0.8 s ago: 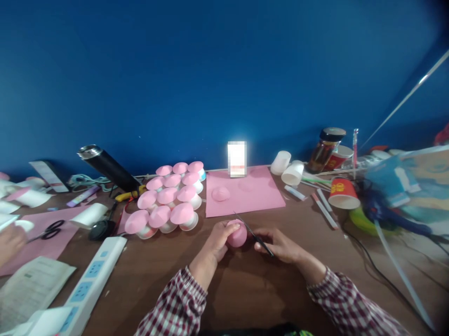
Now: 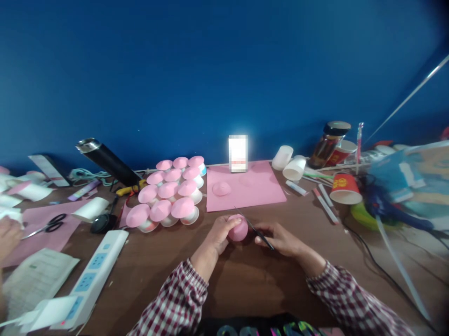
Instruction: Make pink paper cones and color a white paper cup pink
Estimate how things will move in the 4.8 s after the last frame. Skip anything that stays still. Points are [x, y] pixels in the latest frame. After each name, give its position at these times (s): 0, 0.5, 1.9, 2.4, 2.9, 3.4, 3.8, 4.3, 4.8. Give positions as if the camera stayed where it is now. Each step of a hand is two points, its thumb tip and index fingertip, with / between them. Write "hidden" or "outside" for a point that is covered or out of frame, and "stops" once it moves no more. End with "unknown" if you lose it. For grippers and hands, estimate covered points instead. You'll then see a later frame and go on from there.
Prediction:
black-handled scissors: [256, 231] [256, 231] [257, 231] [257, 231] [261, 221] [262, 221] [259, 222] [251, 221] [248, 224]
pink paper cone: [238, 228] [238, 227] [238, 227] [238, 227] [236, 225] [237, 227] [236, 229] [230, 223] [232, 221]
left hand: [243, 219]/[245, 221] [242, 220]/[245, 220] [242, 220]/[245, 222] [243, 220]/[244, 223] [239, 218]/[239, 219] [240, 220]/[240, 222] [238, 222]/[238, 221] [232, 215]/[230, 217] [235, 218]/[234, 218]
right hand: [255, 239]/[248, 238] [256, 240]/[246, 236] [256, 238]/[251, 241] [255, 239]/[249, 239] [261, 228]/[253, 221] [258, 228]/[252, 220] [256, 233]/[251, 223] [247, 228]/[241, 214] [248, 238]/[244, 221]

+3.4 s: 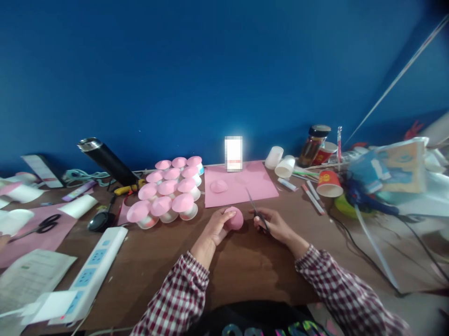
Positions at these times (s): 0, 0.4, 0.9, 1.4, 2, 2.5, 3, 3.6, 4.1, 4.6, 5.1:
black-handled scissors: [257, 213] [254, 214] [247, 213] [244, 216] stops
left hand: [237, 211]/[237, 214] [235, 213]/[235, 213] [230, 207]/[228, 210] [232, 211]/[231, 211] stops
right hand: [254, 218]/[248, 213] [252, 222]/[247, 215] [244, 219]/[238, 207] [245, 229]/[241, 214] [246, 228]/[241, 215] [246, 227]/[241, 216] [245, 227]/[240, 217] [246, 222]/[241, 215] [246, 227]/[241, 218] stops

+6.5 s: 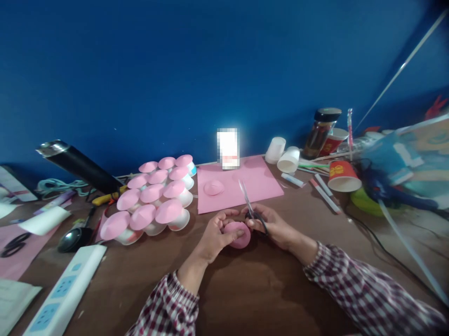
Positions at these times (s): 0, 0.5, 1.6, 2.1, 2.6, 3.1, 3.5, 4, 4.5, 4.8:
black-handled scissors: [251, 210] [253, 209] [258, 204] [254, 206] [249, 212] [248, 212] [246, 215] [253, 208] [253, 214] [252, 214]
pink paper cone: [238, 234] [239, 229] [240, 220] [238, 226] [235, 230] [233, 229] [232, 225] [225, 221] [226, 209] [223, 211]
left hand: [244, 231]/[238, 214] [231, 217]/[234, 208] [226, 214]/[232, 206] [226, 214]/[232, 206] [240, 226]/[236, 208] [240, 226]/[235, 209] [237, 221]/[231, 206] [227, 215]/[224, 203] [228, 204]/[222, 193] [223, 205]/[219, 195]
right hand: [248, 223]/[244, 213] [248, 223]/[246, 210] [249, 212]/[247, 206] [246, 218]/[246, 207] [241, 225]/[242, 211] [241, 226]/[241, 212] [244, 226]/[244, 215] [245, 216]/[259, 219] [250, 223]/[254, 219] [250, 221]/[263, 222]

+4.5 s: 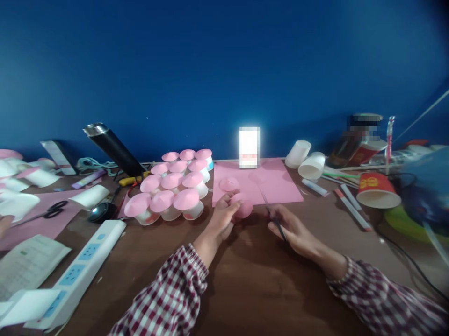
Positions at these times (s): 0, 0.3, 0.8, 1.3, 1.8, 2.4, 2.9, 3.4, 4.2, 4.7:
right hand: [266, 223]/[271, 220] [266, 221]/[279, 225] [266, 234]/[276, 222] [264, 227]/[258, 218] [263, 226]/[256, 221] stops

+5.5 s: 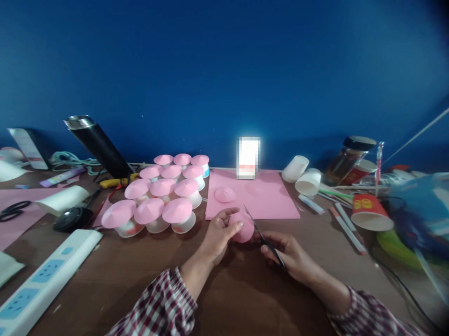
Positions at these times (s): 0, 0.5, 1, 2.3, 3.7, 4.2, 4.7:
black-handled scissors: [262, 238] [263, 238] [262, 238] [262, 239] [266, 234] [273, 229] [279, 229]
pink paper cone: [241, 227] [241, 226] [240, 226] [238, 226] [240, 227] [231, 221] [234, 215]
left hand: [244, 221]/[238, 209] [243, 221]/[238, 209] [243, 220]/[237, 209] [240, 221]/[235, 208] [242, 221]/[235, 207] [232, 212]/[228, 205] [233, 213]/[230, 203]
right hand: [260, 248]/[251, 240] [260, 248]/[252, 240] [260, 247]/[252, 242] [259, 249]/[253, 244] [265, 241]/[255, 235] [265, 239]/[274, 232] [292, 238]/[285, 225]

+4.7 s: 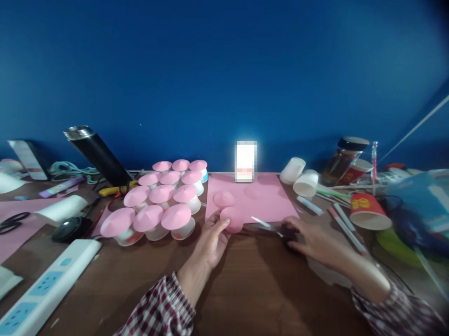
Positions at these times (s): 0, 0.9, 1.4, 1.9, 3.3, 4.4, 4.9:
black-handled scissors: [278, 231] [264, 254] stops
pink paper cone: [232, 219] [240, 230] [254, 187] [251, 190] stops
pink paper cone: [224, 198] [224, 198] [224, 198] [224, 198] [234, 216] [239, 227] [235, 223]
right hand: [292, 240]/[284, 227] [247, 224]/[246, 218] [261, 182]/[259, 181] [255, 184]/[253, 178] [238, 226]/[227, 205] [249, 229]/[250, 206] [268, 263]/[267, 251]

